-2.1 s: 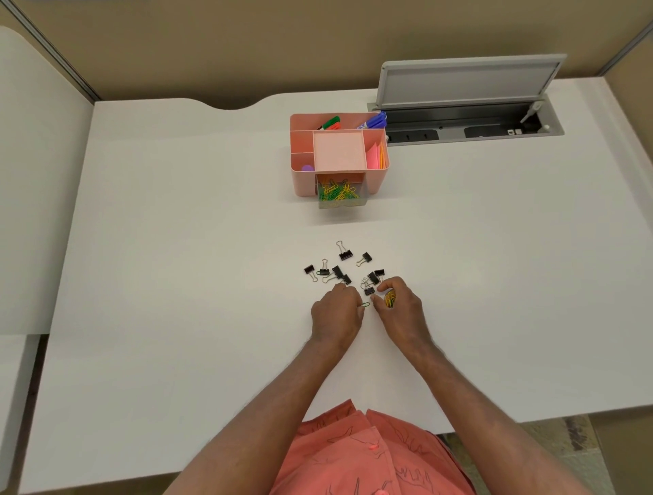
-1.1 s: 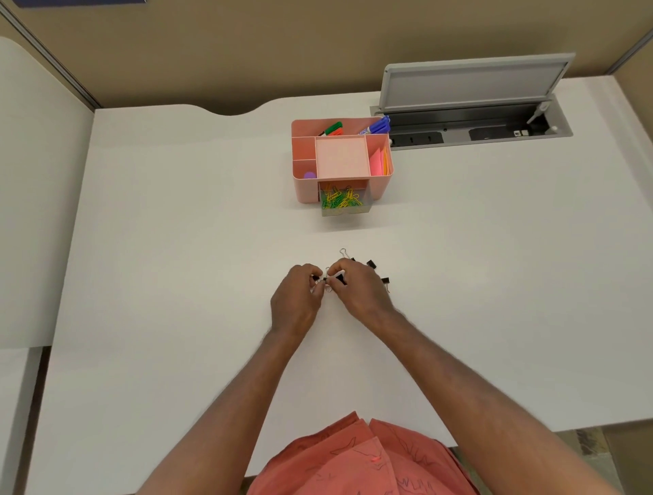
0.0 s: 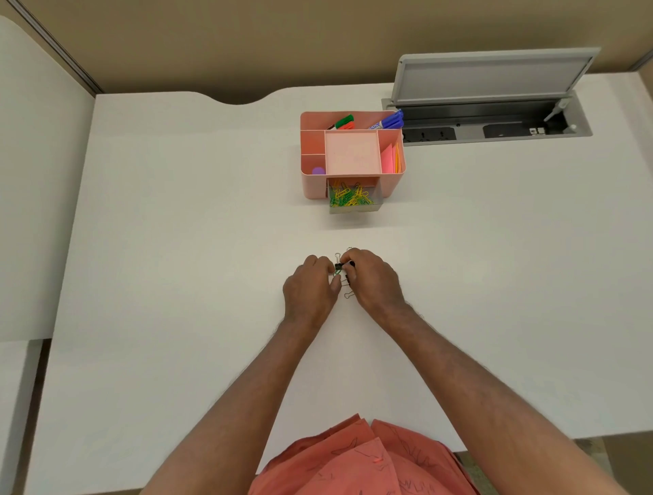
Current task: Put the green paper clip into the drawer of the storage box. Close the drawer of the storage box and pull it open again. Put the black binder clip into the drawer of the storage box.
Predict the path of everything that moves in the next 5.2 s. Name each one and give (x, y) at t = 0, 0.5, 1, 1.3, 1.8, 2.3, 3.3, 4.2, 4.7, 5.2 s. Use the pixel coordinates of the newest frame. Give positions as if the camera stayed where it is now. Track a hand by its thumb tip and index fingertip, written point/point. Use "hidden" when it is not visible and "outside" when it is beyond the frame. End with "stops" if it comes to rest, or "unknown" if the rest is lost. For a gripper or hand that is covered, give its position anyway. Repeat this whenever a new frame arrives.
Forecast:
bunch of green and yellow paper clips: hidden hidden (362, 284) (376, 248) (345, 195) (350, 196) hidden hidden hidden hidden
clear upper drawer: (354, 197) (354, 197) (354, 197) (354, 197) (354, 197) (354, 197) (351, 183) stops
clear lower drawer: hidden hidden hidden hidden hidden hidden (350, 190) (351, 205) stops
left hand: (334, 273)/(330, 271) (332, 278)/(332, 282) (356, 277)/(357, 280) (328, 220)/(330, 221) (310, 171)/(300, 167) (309, 174)/(301, 161) (310, 173)/(301, 158) (309, 170)/(300, 158) (329, 279)/(325, 252) (323, 284)/(329, 281)
right hand: (350, 266)/(343, 263) (355, 266)/(348, 262) (364, 265)/(348, 271) (370, 231)/(363, 228) (364, 195)/(345, 187) (373, 217)/(370, 213) (349, 216)/(346, 185) (359, 246)/(354, 216) (397, 283)/(390, 260) (392, 299)/(387, 290)

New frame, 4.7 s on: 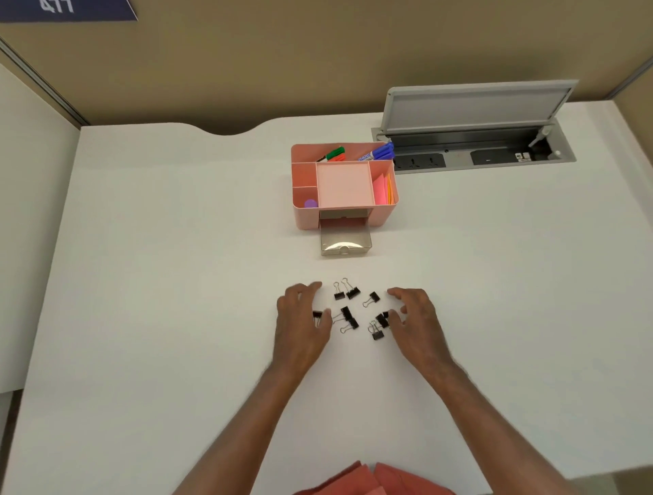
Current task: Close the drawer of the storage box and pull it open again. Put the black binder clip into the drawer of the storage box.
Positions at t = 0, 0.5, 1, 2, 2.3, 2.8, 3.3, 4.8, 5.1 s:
black binder clip: (317, 315) (322, 315) (321, 267) (332, 233) stops
black binder clip: (387, 314) (390, 324) (385, 278) (344, 242) (344, 242) (344, 242) (344, 242) hidden hidden
black binder clip: (339, 295) (339, 295) (339, 295) (339, 293) (339, 292) (335, 297) (329, 270) (340, 247) (340, 247)
black binder clip: (374, 297) (374, 297) (374, 297) (378, 299) (379, 299) (387, 315) (388, 304) (348, 242) (348, 242)
black binder clip: (382, 320) (382, 320) (382, 320) (382, 320) (382, 320) (375, 322) (372, 306) (362, 244) (362, 241)
left hand: (324, 315)/(319, 285) (318, 319)/(325, 316) (330, 265)/(334, 261) (343, 288)/(350, 274) (334, 297)/(340, 292) (335, 303)/(337, 297) (333, 274)/(335, 266) (355, 327)/(356, 288) (352, 321)/(351, 301)
right hand: (394, 316)/(387, 292) (390, 333)/(385, 324) (381, 279)/(373, 275) (372, 291)/(366, 276) (383, 306)/(376, 297) (382, 329)/(374, 314) (383, 314)/(379, 309) (363, 254)/(358, 242) (369, 346)/(375, 312)

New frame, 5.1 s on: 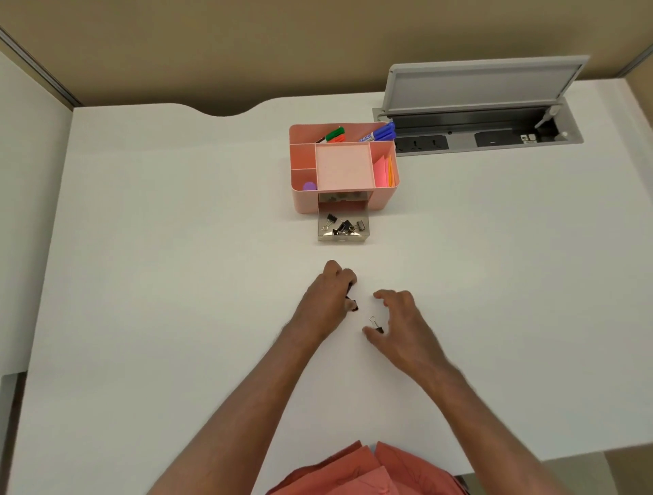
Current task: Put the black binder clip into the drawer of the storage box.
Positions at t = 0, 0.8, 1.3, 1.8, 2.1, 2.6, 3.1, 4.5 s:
black binder clip: (379, 329) (382, 314) (380, 290) (358, 213) (354, 219) hidden hidden hidden
black binder clip: (349, 287) (346, 297) (337, 296) (323, 235) (331, 215) (347, 220) hidden hidden
black binder clip: (350, 298) (350, 298) (350, 298) (350, 298) (350, 298) (350, 298) (352, 297) (326, 278)
black binder clip: (354, 307) (354, 307) (354, 307) (354, 307) (354, 307) (354, 307) (359, 306) (349, 223)
left hand: (352, 305)/(350, 285) (346, 304)/(348, 306) (333, 297)/(343, 296) (328, 239)/(334, 222) (329, 221)/(342, 206) (340, 217)/(346, 209) (314, 189)/(291, 175) (310, 189)/(294, 180)
right hand: (368, 330)/(375, 296) (381, 318)/(368, 310) (375, 288)/(365, 280) (361, 218)/(351, 210) (366, 223)/(354, 213) (366, 282)/(359, 263) (376, 312)/(345, 284) (357, 224)/(350, 219)

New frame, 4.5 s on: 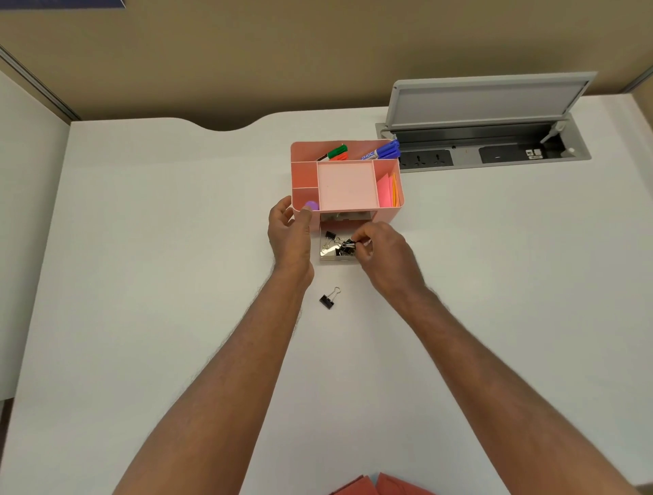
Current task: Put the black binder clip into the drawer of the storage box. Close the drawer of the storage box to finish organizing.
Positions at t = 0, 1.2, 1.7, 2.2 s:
clear lower drawer: (344, 246) (344, 246) (344, 246) (345, 224)
black binder clip: (328, 301) (344, 242) (338, 235) hidden
right hand: (360, 245)/(353, 240) (349, 253)/(341, 235) (356, 276)/(357, 269) (368, 228)/(348, 231)

